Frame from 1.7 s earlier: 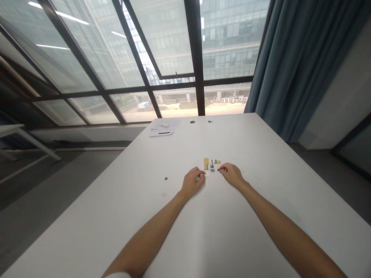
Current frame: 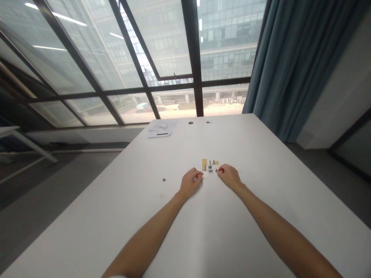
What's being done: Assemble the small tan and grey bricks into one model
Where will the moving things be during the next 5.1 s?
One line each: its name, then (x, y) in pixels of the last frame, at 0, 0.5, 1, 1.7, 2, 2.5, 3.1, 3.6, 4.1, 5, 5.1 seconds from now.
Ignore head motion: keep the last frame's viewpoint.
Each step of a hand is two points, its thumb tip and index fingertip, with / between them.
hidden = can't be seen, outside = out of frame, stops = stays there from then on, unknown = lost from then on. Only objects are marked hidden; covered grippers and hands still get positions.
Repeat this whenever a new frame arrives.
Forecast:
small dark grey brick: (164, 180) (164, 180) (164, 180) (164, 180) (164, 180) (164, 180) (191, 177) (207, 183) (208, 182) (213, 177) (216, 177)
left hand: (200, 176)/(203, 176) (199, 176)/(203, 176) (197, 175)/(201, 175) (186, 168)/(190, 167) (162, 176)/(165, 173) (163, 181)/(166, 179) (187, 179)/(191, 177) (204, 184)/(206, 182) (205, 184)/(208, 182) (205, 181)/(205, 182) (204, 180)/(205, 181)
right hand: (219, 171)/(220, 173) (222, 168)/(223, 173) (224, 167)/(225, 173) (224, 168)/(225, 173) (224, 168)/(225, 173) (224, 168)/(225, 173) (223, 167)/(224, 172) (212, 183)/(210, 183) (211, 183)/(209, 184) (216, 178)/(215, 179) (218, 177)/(217, 178)

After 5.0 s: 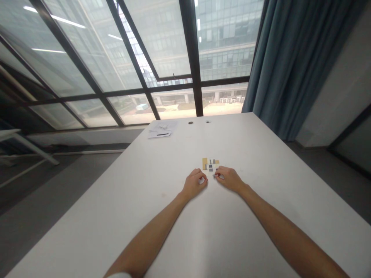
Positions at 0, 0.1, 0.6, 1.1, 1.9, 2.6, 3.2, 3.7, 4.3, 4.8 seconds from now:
left hand: (206, 180)/(206, 180) (205, 179)/(205, 180) (205, 179)/(205, 180) (205, 179)/(205, 180) (205, 179)/(206, 180) (206, 179)/(206, 180) (205, 179)/(206, 180) (205, 179)/(206, 180) (204, 178)/(205, 179) (193, 171)/(191, 162)
right hand: (217, 176)/(215, 178) (219, 175)/(218, 177) (220, 174)/(222, 177) (219, 173)/(220, 176) (219, 172)/(221, 175) (217, 171)/(221, 173) (219, 172)/(220, 174) (219, 171)/(220, 173) (223, 167)/(222, 170) (232, 164)/(232, 157)

